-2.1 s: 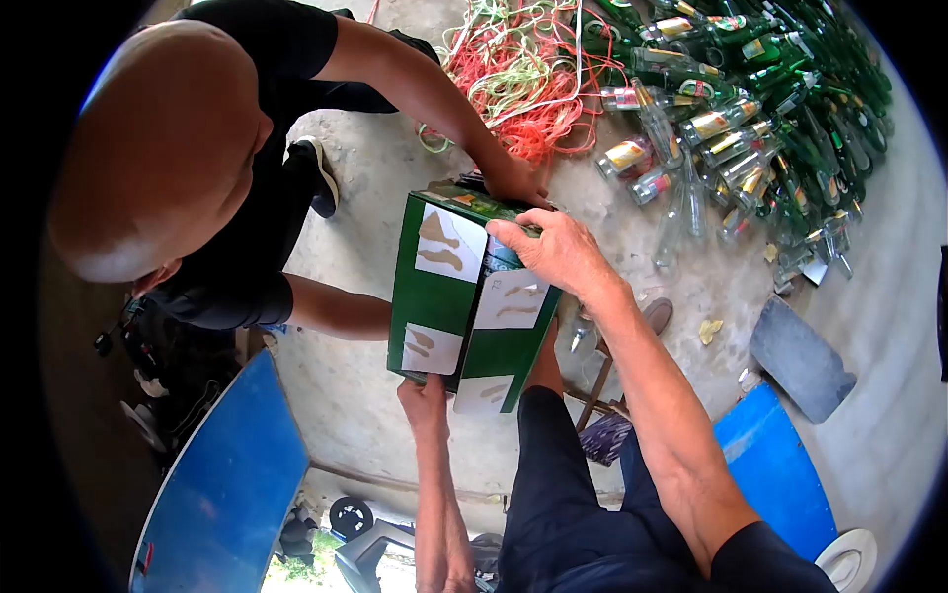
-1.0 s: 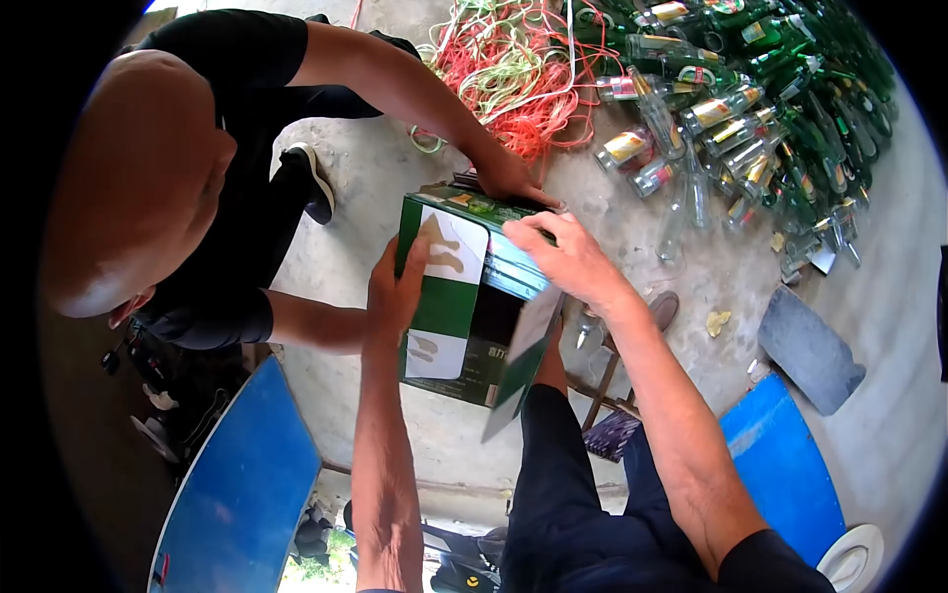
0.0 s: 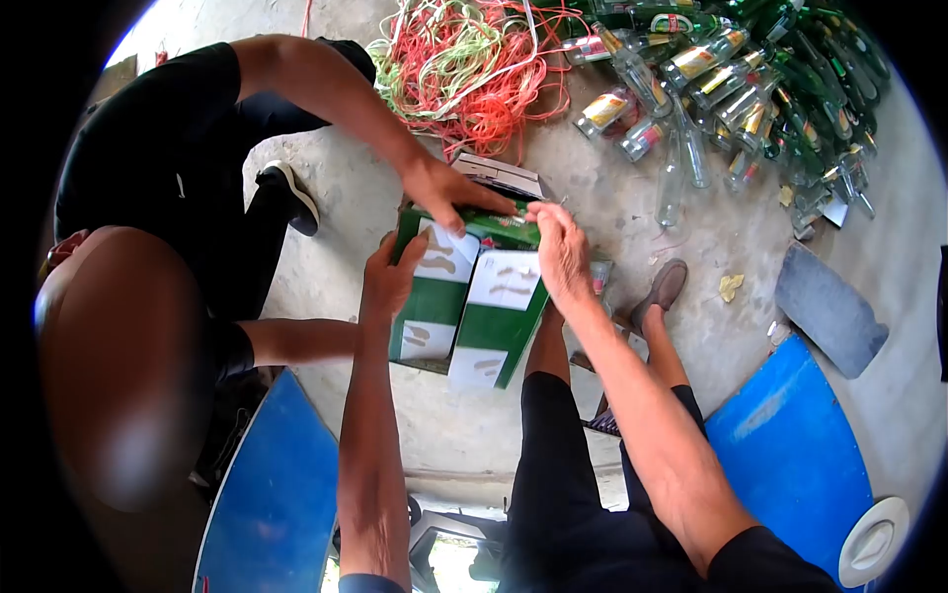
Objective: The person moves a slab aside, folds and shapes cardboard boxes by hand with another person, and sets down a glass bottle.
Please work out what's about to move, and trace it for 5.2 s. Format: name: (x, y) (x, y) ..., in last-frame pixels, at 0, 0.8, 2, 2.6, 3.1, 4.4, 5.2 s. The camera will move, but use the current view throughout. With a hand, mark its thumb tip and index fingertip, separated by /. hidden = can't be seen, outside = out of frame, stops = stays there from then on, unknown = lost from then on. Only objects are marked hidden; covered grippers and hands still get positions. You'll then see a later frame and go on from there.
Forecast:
green cardboard beer box: (468, 296) (475, 274) (482, 251) (490, 257) (493, 263) hidden hidden
blue and white cardboard beer box: (498, 176) (498, 176) (498, 176) (498, 176) (500, 189) (783, 282) (775, 272)
left hand: (419, 239)/(419, 234) (431, 215)/(411, 200) (446, 223)/(407, 206) (447, 249)/(393, 219) (430, 263)/(425, 243) (821, 369)/(832, 364) (764, 302)/(768, 300)
right hand: (544, 213)/(530, 211) (540, 187)/(532, 180) (529, 198)/(543, 191) (544, 250)/(564, 221) (543, 254)/(570, 226) (776, 367)/(766, 361) (727, 328)/(723, 324)

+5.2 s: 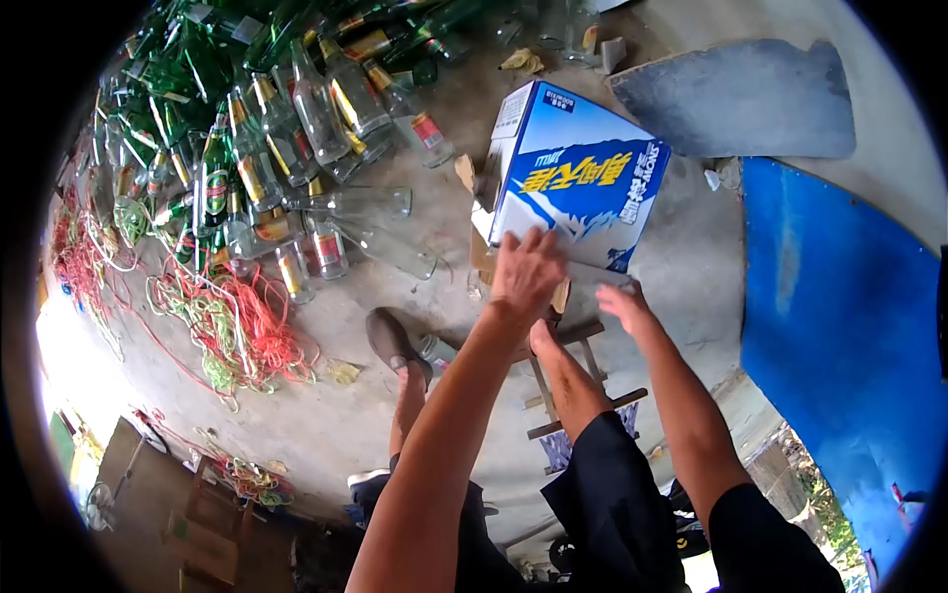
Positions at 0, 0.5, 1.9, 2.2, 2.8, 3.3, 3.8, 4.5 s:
blue and white cardboard beer box: (575, 178) (565, 167) (516, 152) stops
clear glass bottle with gold neck label: (438, 354) (438, 354) (438, 354) (444, 355) (404, 334) (352, 281) (345, 291) (345, 289)
left hand: (553, 268)/(561, 256) (528, 201)/(496, 143) (438, 370)/(418, 362) (459, 353)/(442, 360) (387, 311)/(399, 325) (350, 268)/(368, 277) (333, 272)/(357, 276) (367, 376)/(386, 370)
right hand: (604, 285)/(602, 277) (619, 187)/(616, 195) (513, 324)/(517, 322) (487, 347)/(488, 339) (428, 365)/(453, 356) (336, 308)/(348, 326) (310, 331)/(340, 347) (622, 413)/(618, 395)

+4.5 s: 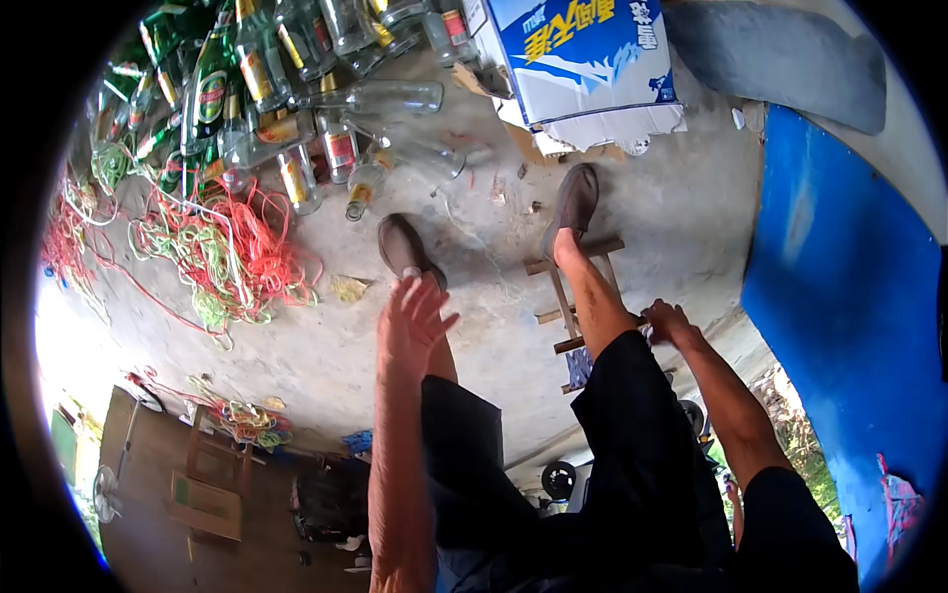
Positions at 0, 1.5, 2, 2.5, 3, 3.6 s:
wooden folding stool with woven seat: (581, 319) (541, 327) (538, 319) (531, 319) (538, 305) (598, 370)
left hand: (397, 282)/(414, 276) (473, 201)/(483, 192) (464, 149)/(486, 132) (433, 105)/(465, 78) (624, 224)/(622, 180) (715, 282)/(709, 269)
right hand: (647, 332)/(643, 313) (595, 240)/(599, 238) (568, 176)/(573, 175) (618, 235)/(621, 232) (682, 230)/(670, 221) (746, 284)/(736, 281)

